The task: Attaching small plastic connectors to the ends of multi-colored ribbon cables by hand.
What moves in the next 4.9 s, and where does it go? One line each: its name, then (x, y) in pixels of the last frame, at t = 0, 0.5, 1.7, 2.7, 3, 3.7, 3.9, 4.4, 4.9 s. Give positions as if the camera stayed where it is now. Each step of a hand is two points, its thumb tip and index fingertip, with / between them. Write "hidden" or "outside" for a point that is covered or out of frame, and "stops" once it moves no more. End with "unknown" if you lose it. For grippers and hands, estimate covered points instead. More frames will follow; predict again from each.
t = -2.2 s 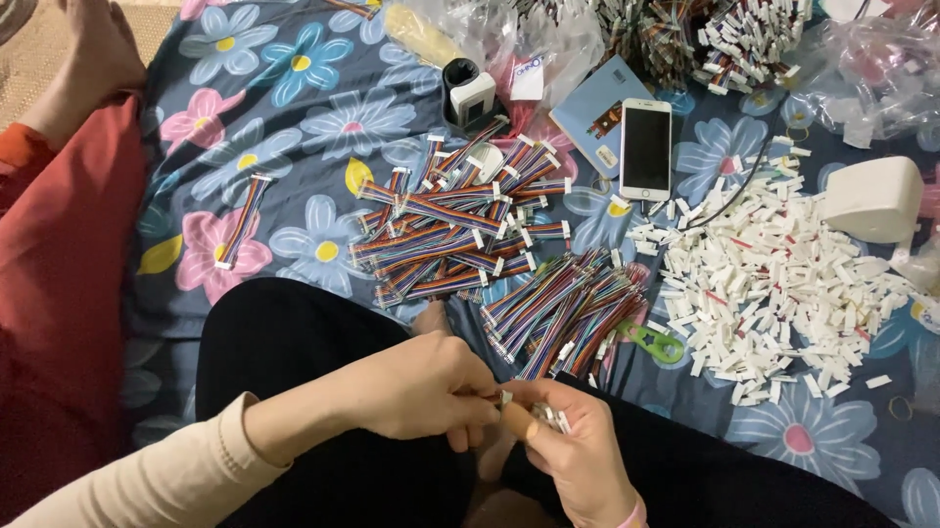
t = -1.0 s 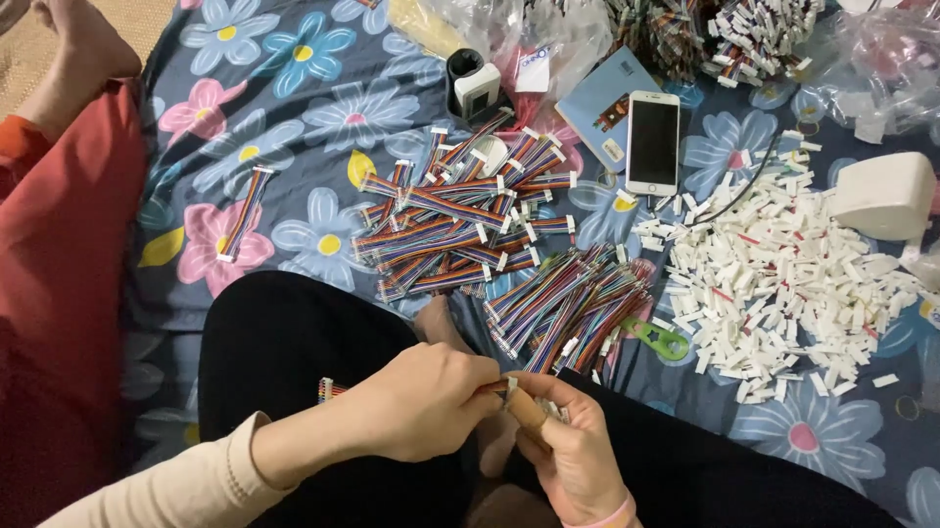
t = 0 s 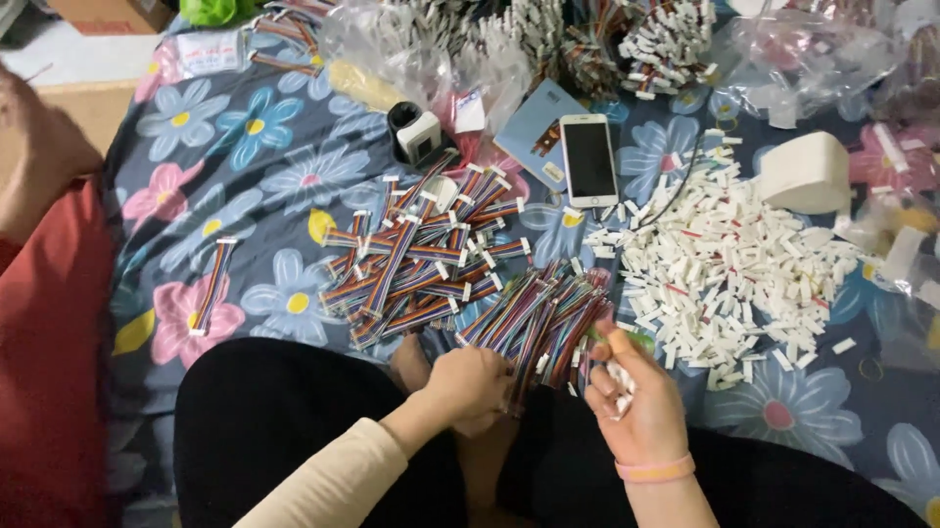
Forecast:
rainbow ribbon cable: (526, 367) (529, 369) (492, 345) (467, 466) (470, 469) (463, 475) stops
handful of white plastic connectors: (621, 387) (599, 395) (541, 426) (562, 412) (560, 412) (558, 413) (561, 416) (555, 431) (550, 447)
left hand: (504, 379)/(495, 379) (516, 360)/(506, 381) (501, 360)/(517, 375) (506, 418)/(511, 432) (506, 424)/(510, 438) (506, 426)/(506, 445) stops
right hand: (622, 338)/(607, 325) (588, 348)/(570, 370) (509, 423)/(513, 441) (527, 395)/(508, 399) (528, 396)/(511, 403) (516, 400)/(503, 409) (519, 397)/(509, 411) (523, 391)/(500, 405) (533, 392)/(502, 405)

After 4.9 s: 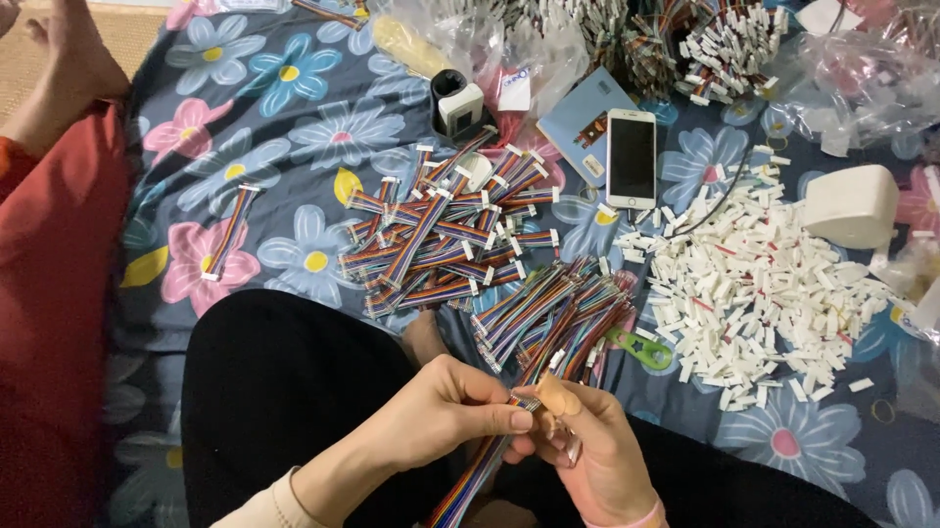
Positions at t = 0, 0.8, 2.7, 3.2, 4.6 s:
rainbow ribbon cable: (482, 465) (457, 431) (430, 419) (425, 430) (410, 432)
left hand: (526, 421)/(525, 438) (506, 386)/(515, 405) (480, 425)/(478, 439) (501, 424)/(497, 441) (484, 433)/(479, 445)
right hand: (557, 386)/(521, 394) (571, 366)/(514, 355) (544, 420)/(514, 396) (546, 419)/(520, 399) (526, 426)/(505, 404)

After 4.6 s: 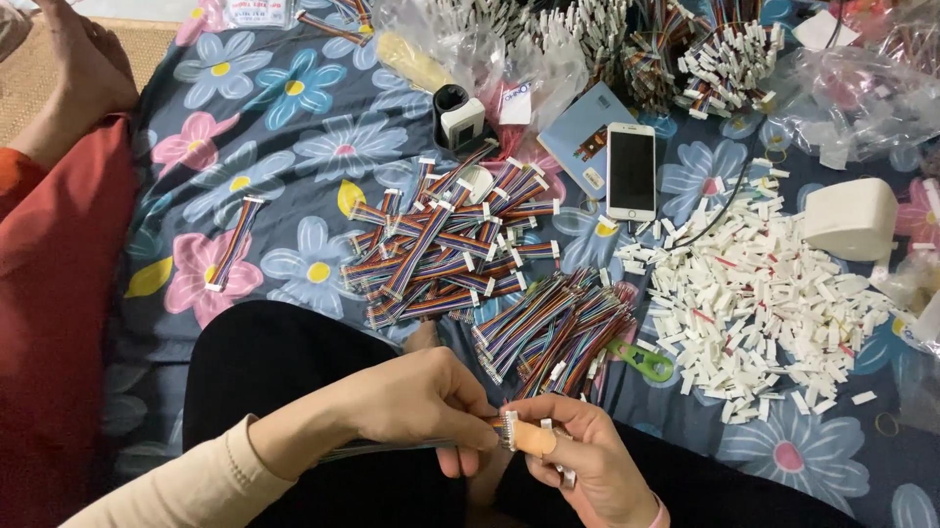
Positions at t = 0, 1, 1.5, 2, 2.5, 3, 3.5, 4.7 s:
rainbow ribbon cable: (411, 443) (404, 452) (400, 468) (389, 464) (399, 444) (413, 429) (421, 436) (425, 418)
handful of white plastic connectors: (561, 458) (557, 461) (556, 459) (538, 445) (536, 440) (542, 432) (548, 436) (551, 435)
left hand: (486, 445)/(481, 457) (480, 455)/(478, 466) (479, 465)/(475, 473) (467, 457)/(462, 469) (468, 449)/(466, 464) (480, 415)/(468, 430) (481, 409)/(458, 426) (495, 417)/(472, 432)
right hand: (529, 438)/(508, 415) (522, 447)/(503, 430) (516, 449)/(501, 432) (501, 449)/(495, 439) (501, 443)/(500, 439) (510, 428)/(497, 415) (518, 435)/(500, 417) (521, 431)/(512, 417)

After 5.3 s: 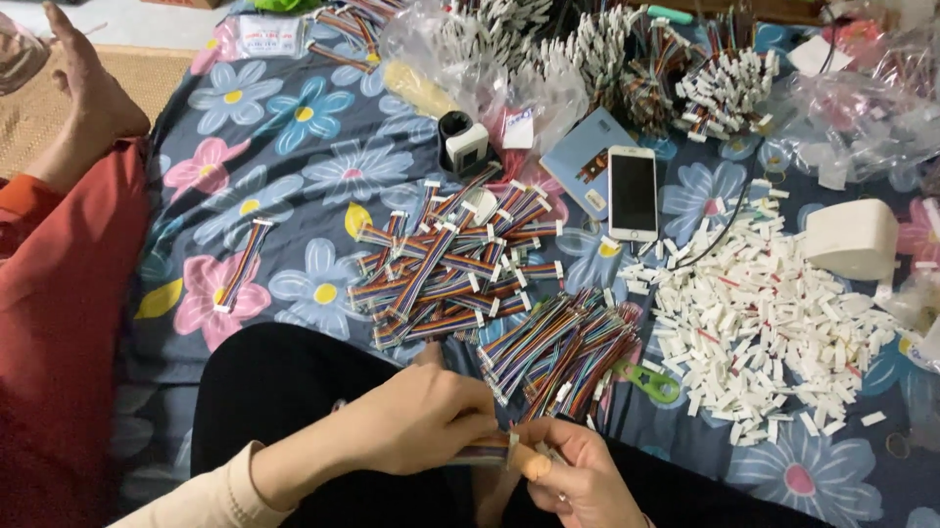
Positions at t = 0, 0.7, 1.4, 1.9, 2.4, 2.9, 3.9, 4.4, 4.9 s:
rainbow ribbon cable: (433, 440) (423, 431) (427, 422) (441, 431) (431, 424) (432, 431) (437, 444) (424, 444) (488, 402)
handful of white plastic connectors: (554, 466) (555, 469) (556, 469) (568, 482) (563, 476) (557, 481) (561, 483) (550, 473) (572, 467)
left hand: (490, 425)/(469, 441) (496, 424)/(481, 432) (492, 433)/(474, 436) (492, 442)/(469, 446) (487, 459)/(479, 449) (510, 441)/(507, 426) (489, 443)/(486, 442) (493, 440)/(493, 430) (478, 399)/(481, 383)
right hand: (527, 463)/(517, 444) (523, 446)/(515, 435) (529, 444)/(513, 424) (538, 440)/(525, 425) (530, 445)/(516, 431) (532, 443)/(514, 425) (535, 447)/(519, 427) (531, 442)/(515, 424) (564, 407)/(550, 402)

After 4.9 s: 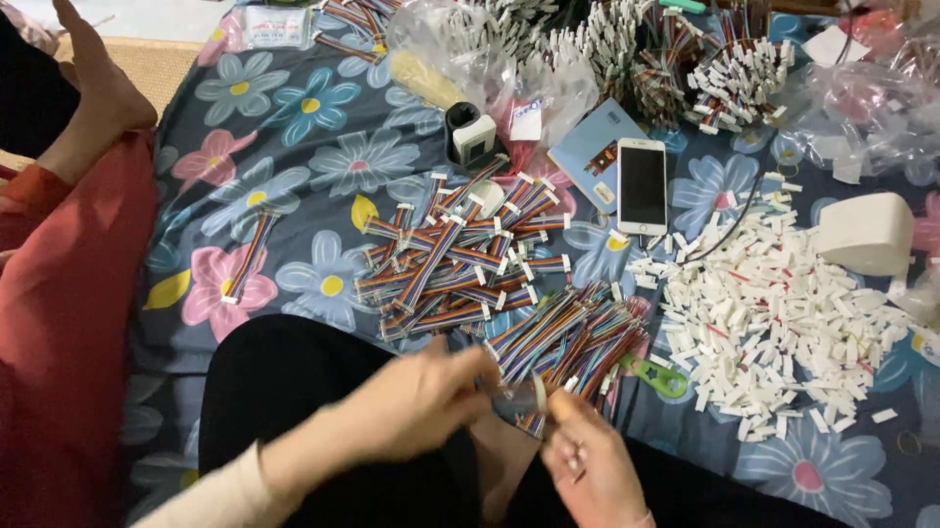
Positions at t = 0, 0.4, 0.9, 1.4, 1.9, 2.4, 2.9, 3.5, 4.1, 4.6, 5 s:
rainbow ribbon cable: (492, 396) (409, 230) stops
rainbow ribbon cable: hidden hidden (558, 375) (538, 381) (527, 393) (522, 353) (492, 375) (480, 384) (454, 398) (481, 482) (477, 485)
handful of white plastic connectors: (576, 461) (640, 425) (618, 432) (611, 439) (544, 478) (538, 467) (548, 457) (541, 460) (523, 482) (545, 475) (567, 469)
left hand: (482, 393)/(485, 377) (529, 388)/(515, 375) (543, 410)/(526, 402) (544, 369)/(530, 373) (527, 389)/(506, 407) (522, 420)/(551, 413) (495, 373)/(515, 374) (467, 354)/(492, 365) (427, 337)/(453, 339) (526, 449)/(512, 471) (522, 451)/(515, 466)
right hand: (569, 401)/(554, 396) (654, 382)/(638, 364) (614, 380)/(596, 366) (597, 391)/(580, 386) (533, 420)/(514, 434) (532, 441)/(517, 432) (518, 448)/(521, 458) (509, 457)/(514, 466) (487, 488)/(482, 486) (538, 422)/(520, 421) (554, 406)/(517, 416)

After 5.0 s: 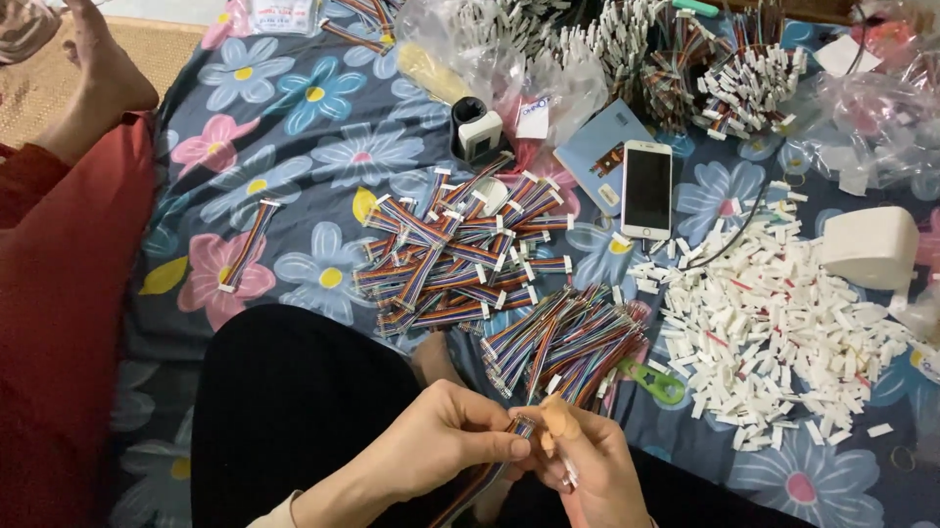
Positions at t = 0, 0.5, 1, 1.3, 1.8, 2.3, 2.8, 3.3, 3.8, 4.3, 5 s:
rainbow ribbon cable: (477, 481) (475, 483) (482, 485) (480, 484) (479, 481) (451, 467) (449, 471) (469, 477) (465, 467) (468, 474) (459, 475)
handful of white plastic connectors: (567, 469) (559, 479) (558, 479) (559, 477) (547, 482) (538, 440) (541, 448) (544, 458) (547, 469) (545, 468) (553, 490)
left hand: (525, 449)/(517, 464) (522, 454)/(513, 469) (524, 460)/(519, 478) (523, 461)/(520, 478) (517, 453)/(503, 474) (498, 424)/(510, 438) (508, 455)/(501, 473) (514, 449)/(507, 468) (504, 436)/(504, 458) (499, 453)/(502, 471) (491, 480)/(486, 494)
right hand: (557, 406)/(518, 414) (542, 419)/(517, 421) (546, 427)/(525, 418) (548, 428)/(532, 414) (533, 427)/(514, 422) (555, 418)/(526, 397) (534, 434)/(513, 425) (536, 432)/(517, 422) (563, 426)/(505, 413) (541, 449)/(515, 406) (540, 464)/(519, 448)

